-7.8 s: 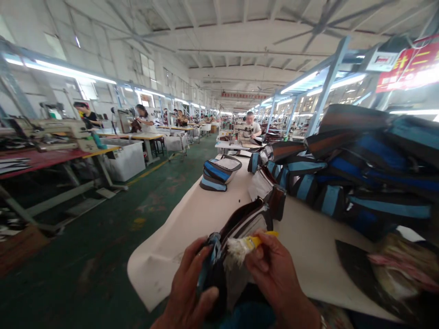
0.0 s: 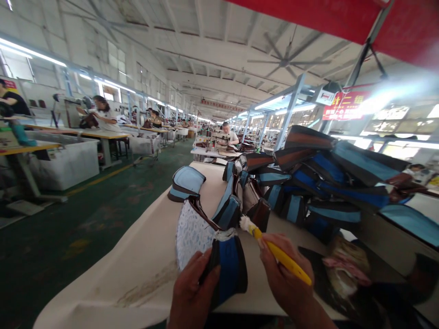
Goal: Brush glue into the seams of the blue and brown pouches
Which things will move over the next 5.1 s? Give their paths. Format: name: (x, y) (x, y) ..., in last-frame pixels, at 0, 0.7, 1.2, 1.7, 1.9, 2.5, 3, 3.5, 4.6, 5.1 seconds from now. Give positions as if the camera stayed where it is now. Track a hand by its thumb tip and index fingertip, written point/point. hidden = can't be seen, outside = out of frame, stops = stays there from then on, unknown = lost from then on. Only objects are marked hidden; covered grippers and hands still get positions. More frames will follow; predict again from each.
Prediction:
yellow glue brush: (273, 249) (273, 263) (290, 259) (289, 250) (240, 297) (174, 316) (196, 255) (196, 249) hidden (296, 280)
dark blue pouch with patterned panel: (209, 249) (213, 252) (212, 253) (202, 264) (173, 281) (159, 291) (157, 303) (155, 302) (210, 285) (202, 268)
left hand: (217, 267)/(218, 251) (239, 281)/(245, 266) (235, 287)/(242, 272) (195, 278)/(202, 264) (150, 271)/(146, 251) (129, 280)/(128, 271) (136, 267)/(138, 275) (135, 269)/(134, 280) (158, 234)/(160, 232) (169, 243)/(165, 236)
right hand: (266, 248)/(263, 241) (272, 256)/(271, 264) (271, 253)/(272, 262) (295, 245)/(292, 247) (252, 276)/(246, 283) (193, 278)/(188, 290) (187, 249)/(184, 250) (183, 251)/(175, 251) unknown

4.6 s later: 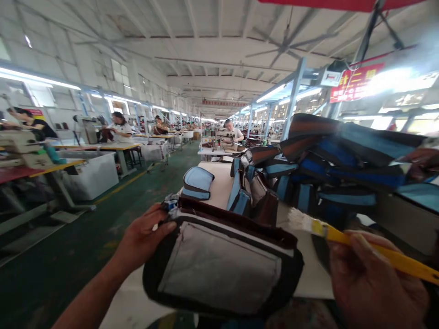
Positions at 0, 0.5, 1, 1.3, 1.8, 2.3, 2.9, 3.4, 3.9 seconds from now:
yellow glue brush: hidden (300, 257) (306, 260) (268, 243) (280, 240) (279, 249) (300, 250) (294, 267) (287, 265)
dark blue pouch with patterned panel: (223, 263) (216, 253) (215, 245) (219, 244) (220, 247) (220, 252) (221, 250) (219, 253) (221, 257)
left hand: (175, 224)/(176, 223) (185, 233)/(181, 228) (240, 270)/(240, 260) (239, 273)/(241, 271) (231, 268)/(229, 255) (224, 264)/(222, 249) (228, 264)/(230, 255) (251, 282)/(253, 279) (255, 294)/(255, 302)

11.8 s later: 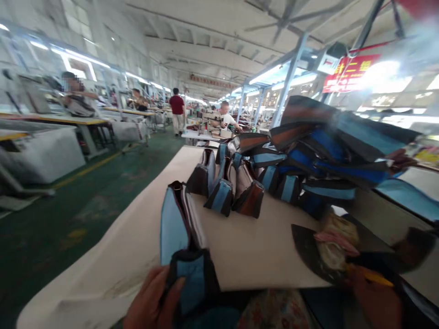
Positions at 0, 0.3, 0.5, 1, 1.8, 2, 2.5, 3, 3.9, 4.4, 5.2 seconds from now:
yellow glue brush: (367, 275) (337, 275) (289, 276) (259, 286) (260, 275) (269, 271) (289, 283) (294, 287) (308, 271) (299, 279) (285, 291)
pouch with light blue panel: hidden (189, 244) (190, 246) (190, 248) (193, 244) (194, 245) (194, 245) (196, 246) (195, 251) (180, 299) (185, 276)

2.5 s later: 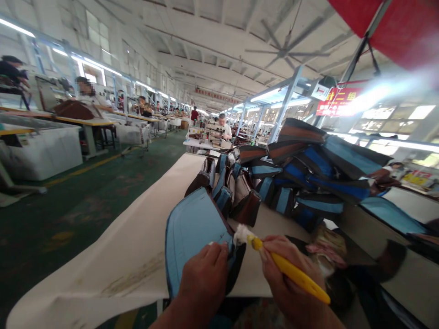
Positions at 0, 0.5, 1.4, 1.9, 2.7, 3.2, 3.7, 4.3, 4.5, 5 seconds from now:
yellow glue brush: (281, 263) (285, 268) (297, 257) (289, 264) (278, 275) (261, 257) (240, 258) (237, 256) (218, 260) (254, 264)
pouch with light blue panel: (202, 239) (202, 242) (201, 246) (194, 274) (191, 267) (195, 276) (199, 279) (201, 279) (208, 271) (205, 266)
left hand: (223, 257)/(229, 248) (235, 262)/(239, 271) (233, 271)/(238, 275) (168, 276)/(170, 269) (170, 284)/(158, 267) (182, 259)/(185, 243) (191, 258)/(194, 239) (187, 260)/(190, 245) (187, 260)/(185, 244) (170, 245)/(166, 235)
right hand: (272, 257)/(268, 254) (266, 256)/(263, 262) (278, 248)/(276, 249) unknown

